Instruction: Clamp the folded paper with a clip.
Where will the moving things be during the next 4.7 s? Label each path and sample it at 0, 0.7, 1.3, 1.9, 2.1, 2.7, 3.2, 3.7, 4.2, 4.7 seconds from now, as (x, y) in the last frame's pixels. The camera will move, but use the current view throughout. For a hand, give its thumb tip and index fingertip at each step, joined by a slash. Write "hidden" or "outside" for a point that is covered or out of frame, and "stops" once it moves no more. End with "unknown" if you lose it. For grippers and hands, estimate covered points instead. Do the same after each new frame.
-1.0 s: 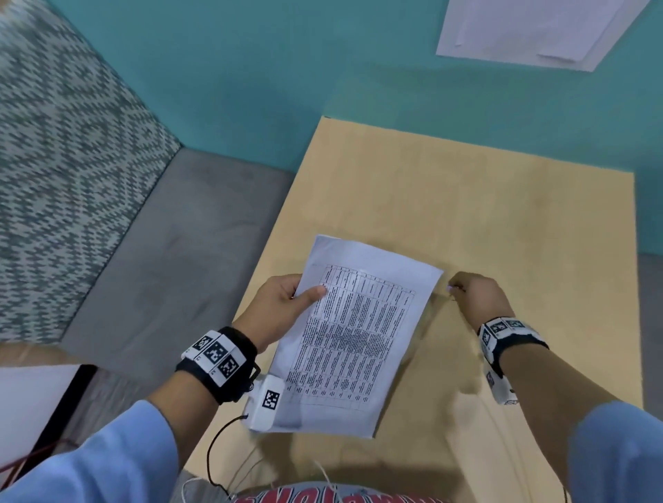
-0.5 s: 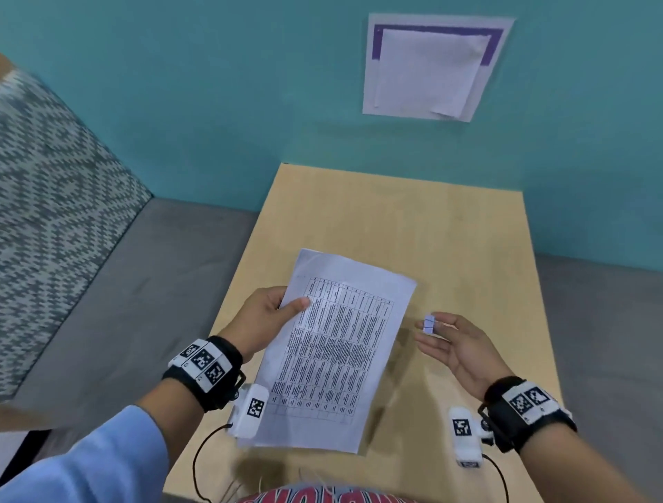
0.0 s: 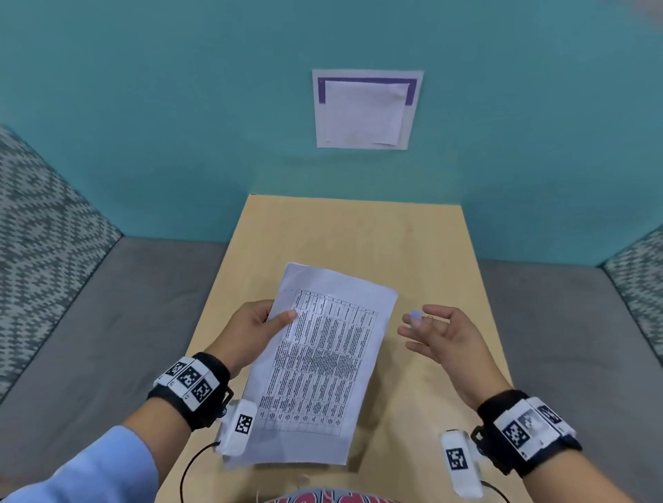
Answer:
stack of printed white paper: (317, 361) (334, 344) (338, 339) (340, 356) (333, 359) (362, 371) (376, 357) (364, 391) (370, 362) (357, 352)
small light blue binder clip: (415, 315) (409, 299) (407, 310) (397, 321) (398, 318) (385, 297) (369, 309) (363, 326) (388, 283) (358, 252)
left hand: (294, 310)/(301, 315) (317, 309)/(289, 332) (280, 319)/(318, 319) (285, 324)/(326, 326) (285, 324)/(321, 324) (332, 319)/(332, 275) (367, 315)/(365, 309) (377, 343)/(361, 333) (332, 347)/(343, 328) (325, 304)/(323, 298)
right hand: (416, 322)/(422, 312) (407, 315)/(410, 289) (412, 328)/(416, 325) (402, 335)/(408, 329) (397, 334)/(399, 315) (396, 301)/(396, 301) (383, 310)/(380, 313) (372, 320)/(369, 320) (399, 283)/(399, 284) (406, 343)/(400, 333)

